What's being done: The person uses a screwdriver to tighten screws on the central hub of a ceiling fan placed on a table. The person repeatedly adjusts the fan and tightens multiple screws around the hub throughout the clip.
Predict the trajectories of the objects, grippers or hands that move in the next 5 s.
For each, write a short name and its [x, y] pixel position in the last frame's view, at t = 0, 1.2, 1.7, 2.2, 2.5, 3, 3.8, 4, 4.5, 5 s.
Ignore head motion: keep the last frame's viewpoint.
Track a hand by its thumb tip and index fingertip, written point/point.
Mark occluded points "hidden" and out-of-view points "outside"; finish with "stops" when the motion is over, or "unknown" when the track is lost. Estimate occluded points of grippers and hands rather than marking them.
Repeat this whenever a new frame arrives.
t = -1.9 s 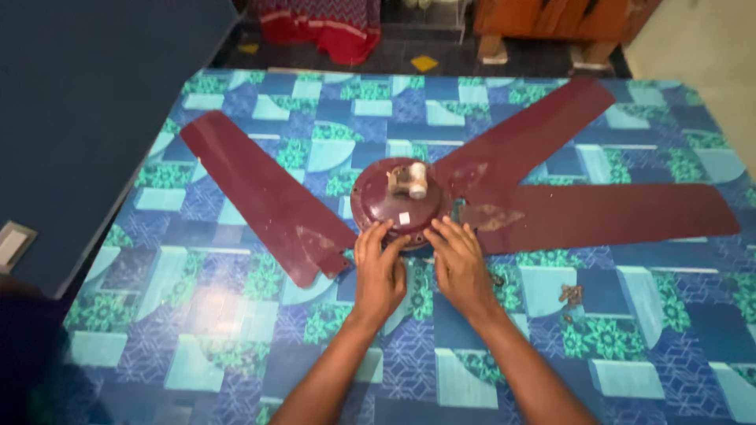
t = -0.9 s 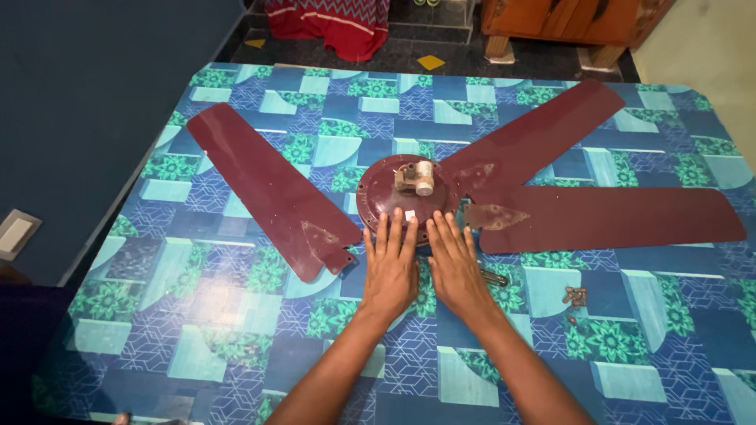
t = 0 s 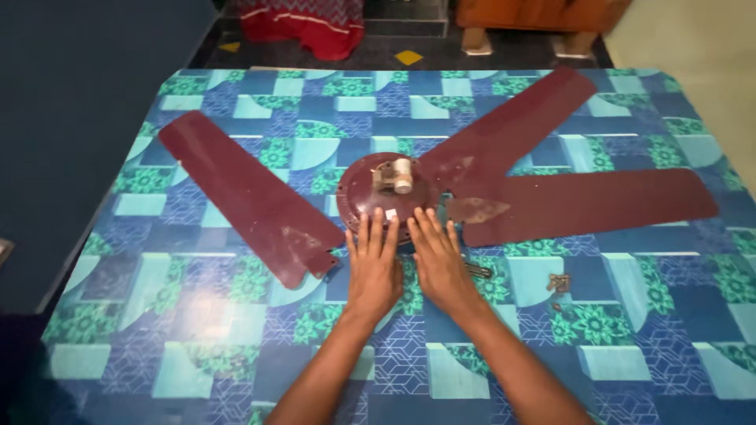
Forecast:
left hand: [399, 262]/[397, 217] [401, 264]/[398, 219] [401, 266]/[396, 220] [395, 262]/[385, 217] [396, 266]/[384, 219] [394, 263]/[378, 217] [374, 254]/[376, 232] [383, 262]/[382, 231] [393, 271]/[398, 242] [418, 277]/[428, 260]
right hand: [420, 256]/[415, 220] [423, 256]/[417, 221] [422, 258]/[416, 223] [422, 254]/[419, 218] [423, 257]/[418, 221] [423, 254]/[415, 221] [425, 258]/[412, 236] [425, 256]/[412, 235] [437, 255]/[432, 246] [437, 263]/[431, 249]

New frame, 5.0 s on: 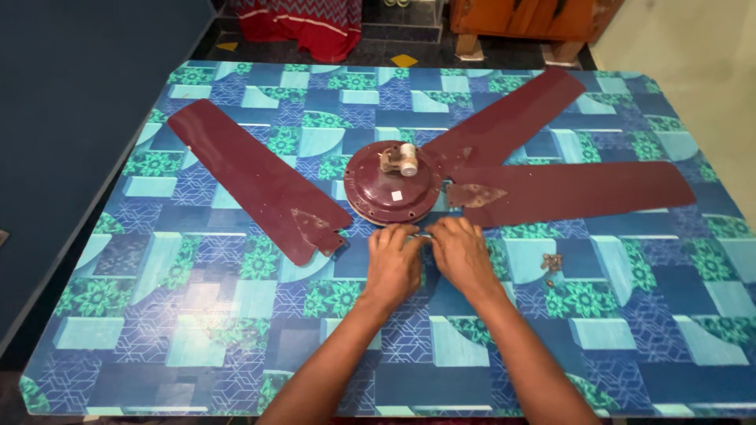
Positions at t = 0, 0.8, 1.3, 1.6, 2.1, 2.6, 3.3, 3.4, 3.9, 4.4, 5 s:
small metal screw: hidden hidden hidden hidden hidden hidden hidden hidden [501, 255] [498, 245] [418, 212]
left hand: [416, 254]/[426, 237] [501, 267]/[513, 257] [498, 267]/[510, 253] [497, 264]/[508, 246] [488, 262]/[496, 243] [489, 262]/[494, 251] [489, 260]/[495, 252] [490, 260]/[494, 254] [493, 256]/[492, 246] [477, 252]/[479, 242] [398, 244]/[403, 237]
right hand: [434, 241]/[429, 227] [554, 253]/[550, 241] [548, 253]/[543, 241] [533, 255]/[526, 241] [538, 261]/[534, 254] [530, 267]/[527, 260] [525, 261]/[524, 253] [520, 262]/[517, 254] [505, 262]/[506, 252] [500, 250]/[499, 238] [423, 218]/[419, 210]

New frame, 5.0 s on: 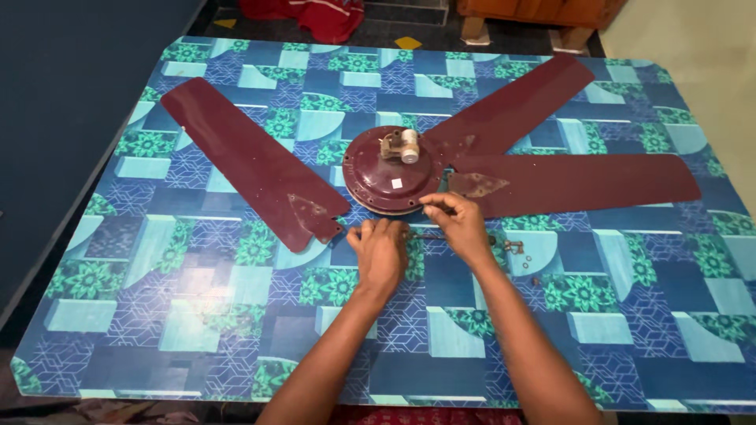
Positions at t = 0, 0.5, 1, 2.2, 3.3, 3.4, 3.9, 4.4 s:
green-handled screwdriver: [449, 237] [449, 237] [449, 237] [449, 237] [447, 174] [440, 168] [436, 157] [429, 168]
left hand: [399, 235]/[405, 228] [397, 229]/[401, 221] [400, 229]/[404, 221] [397, 230]/[397, 231] [409, 215]/[401, 199] stops
right hand: [426, 210]/[422, 201] [414, 201]/[411, 194] [421, 204]/[410, 195] [483, 182]/[475, 173] [436, 178]/[438, 165] [432, 175]/[433, 160] [427, 165]/[438, 133] [425, 175]/[435, 141]

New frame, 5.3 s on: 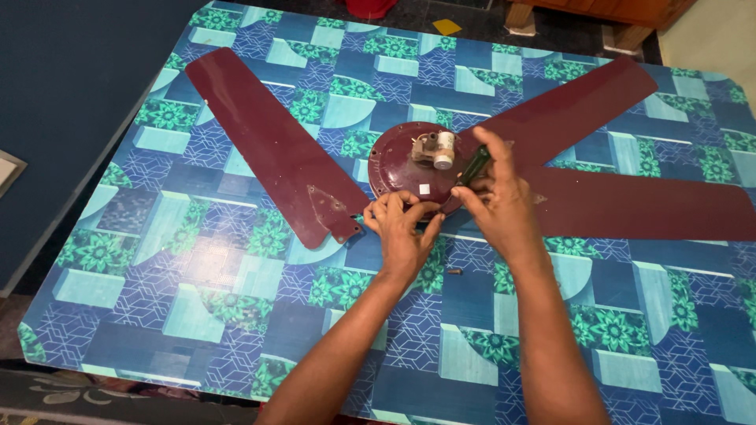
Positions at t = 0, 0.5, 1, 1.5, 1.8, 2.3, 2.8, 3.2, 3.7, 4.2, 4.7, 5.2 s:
green-handled screwdriver: [465, 176] [469, 180] [463, 184] [466, 187] [466, 186] [468, 185] [466, 185] [467, 187] [464, 184] [461, 187] stops
right hand: [454, 191]/[481, 128] [465, 174]/[478, 146] [470, 175]/[466, 146] [468, 182]/[473, 161] [474, 180]/[478, 160] [483, 176]/[477, 155] [471, 178]/[471, 153] [469, 178]/[480, 160] [475, 179]/[468, 153] [466, 185]/[468, 157] [461, 183]/[462, 167] [462, 186]/[467, 165]

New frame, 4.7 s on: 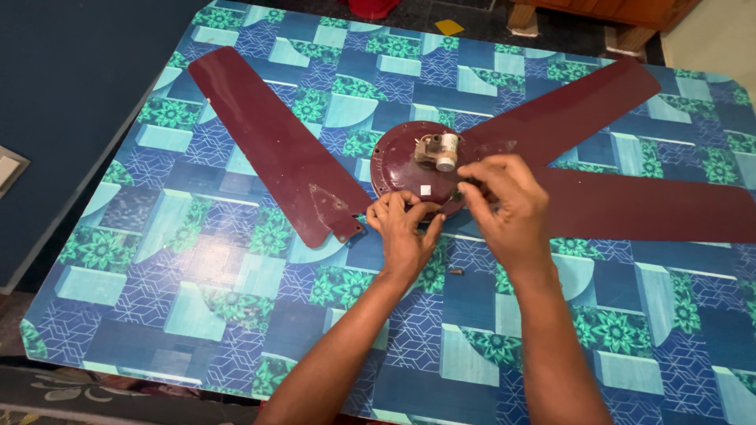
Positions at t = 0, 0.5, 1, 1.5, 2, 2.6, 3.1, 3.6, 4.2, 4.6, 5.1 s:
right hand: [462, 182]/[463, 165] [462, 184]/[468, 164] [475, 183]/[468, 159] [463, 181]/[475, 175] [464, 182]/[475, 168] [465, 184]/[472, 169] [475, 198]/[461, 170] [467, 182]/[488, 176] [470, 198]/[469, 178] [473, 196]/[476, 182] [473, 197]/[466, 180]

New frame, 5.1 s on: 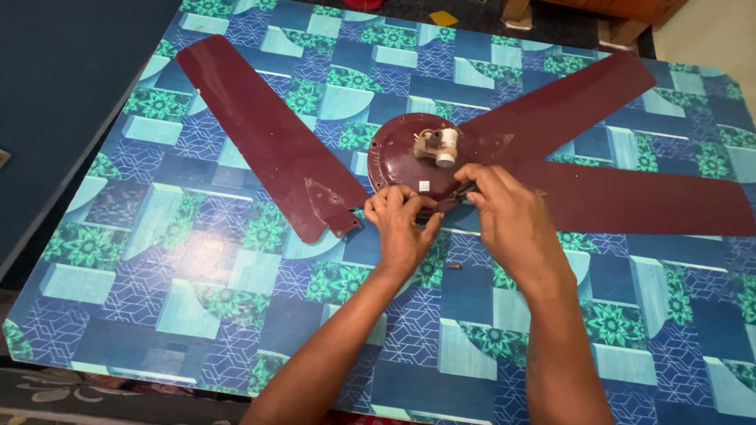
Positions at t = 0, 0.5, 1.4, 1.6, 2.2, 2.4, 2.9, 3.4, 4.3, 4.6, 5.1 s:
green-handled screwdriver: [462, 190] [461, 190] [462, 191] [460, 191] [455, 194] [451, 195] [451, 199] [472, 196] [472, 190] [463, 191] [479, 186]
right hand: [470, 192]/[463, 174] [467, 189]/[467, 176] [471, 195]/[463, 178] [472, 196]/[463, 176] [462, 200]/[461, 184] [460, 199]/[459, 185] [459, 198]/[461, 181] [469, 202]/[483, 192] [459, 193]/[487, 190] [455, 200]/[464, 184] [470, 187]/[478, 180]

